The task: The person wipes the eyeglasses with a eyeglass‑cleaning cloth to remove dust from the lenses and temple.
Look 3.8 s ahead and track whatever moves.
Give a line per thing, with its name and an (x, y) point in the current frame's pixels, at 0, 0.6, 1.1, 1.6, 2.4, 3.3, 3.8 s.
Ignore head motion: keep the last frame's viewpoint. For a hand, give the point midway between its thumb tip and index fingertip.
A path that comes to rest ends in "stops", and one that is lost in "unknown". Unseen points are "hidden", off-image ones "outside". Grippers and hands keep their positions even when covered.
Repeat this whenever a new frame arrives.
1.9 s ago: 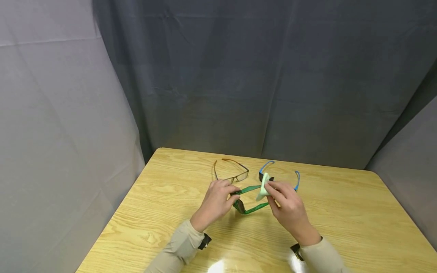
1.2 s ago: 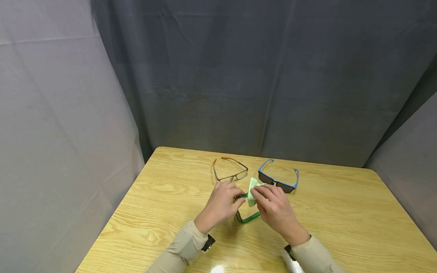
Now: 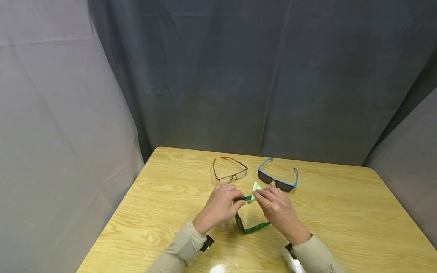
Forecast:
green-framed sunglasses: (241, 219) (240, 219) (241, 220) (241, 221) (237, 221) (236, 222) (230, 219)
light green cleaning cloth: (255, 192) (260, 191) (261, 190) (262, 189) (264, 193) (266, 193) (278, 187)
left hand: (251, 199) (249, 200) (248, 202) (247, 201) (244, 202) (242, 201) (234, 197)
right hand: (259, 193) (265, 192) (267, 191) (268, 190) (271, 192) (274, 192) (285, 187)

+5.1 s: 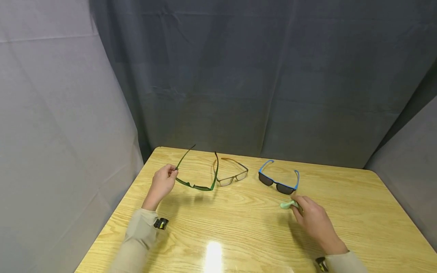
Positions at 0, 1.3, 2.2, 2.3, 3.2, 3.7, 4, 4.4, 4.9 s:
green-framed sunglasses: (194, 183) (183, 180) (175, 174) stops
light green cleaning cloth: (288, 205) (286, 211) (284, 213) (284, 213) (282, 213) (283, 214) (284, 215) (284, 218) (285, 219)
left hand: (186, 169) (172, 171) (165, 169) (165, 169) (189, 159) (225, 178) (227, 179) (226, 182) (227, 183)
right hand: (296, 201) (292, 207) (292, 213) stops

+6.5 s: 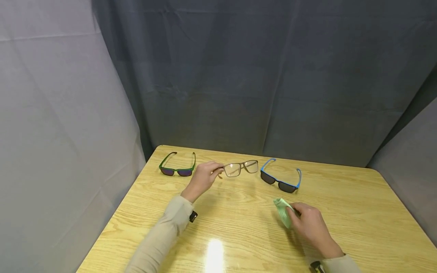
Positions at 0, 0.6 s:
clear eyeglasses with orange temples: (241, 168) (246, 178)
light green cleaning cloth: (283, 211) (286, 200)
left hand: (231, 168) (233, 177)
right hand: (291, 207) (295, 198)

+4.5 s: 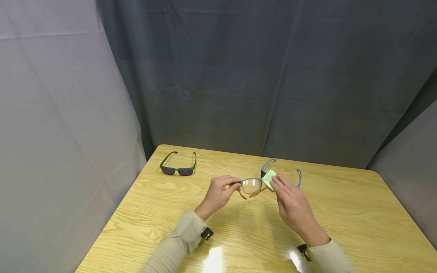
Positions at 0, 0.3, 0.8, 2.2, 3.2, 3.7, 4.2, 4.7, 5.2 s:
clear eyeglasses with orange temples: (261, 184) (261, 184) (262, 184) (262, 183) (263, 182) (265, 185) (264, 188) (266, 191) (268, 193)
light green cleaning cloth: (270, 180) (267, 179) (266, 178) (259, 183) (258, 186) (260, 184) (271, 180) (281, 177) (284, 182)
left hand: (248, 182) (250, 182) (251, 182) (251, 181) (253, 184) (254, 186) (253, 187) (252, 189) (254, 191)
right hand: (278, 185) (276, 185) (274, 185) (267, 193) (264, 192) (266, 190) (277, 187) (288, 181) (293, 181)

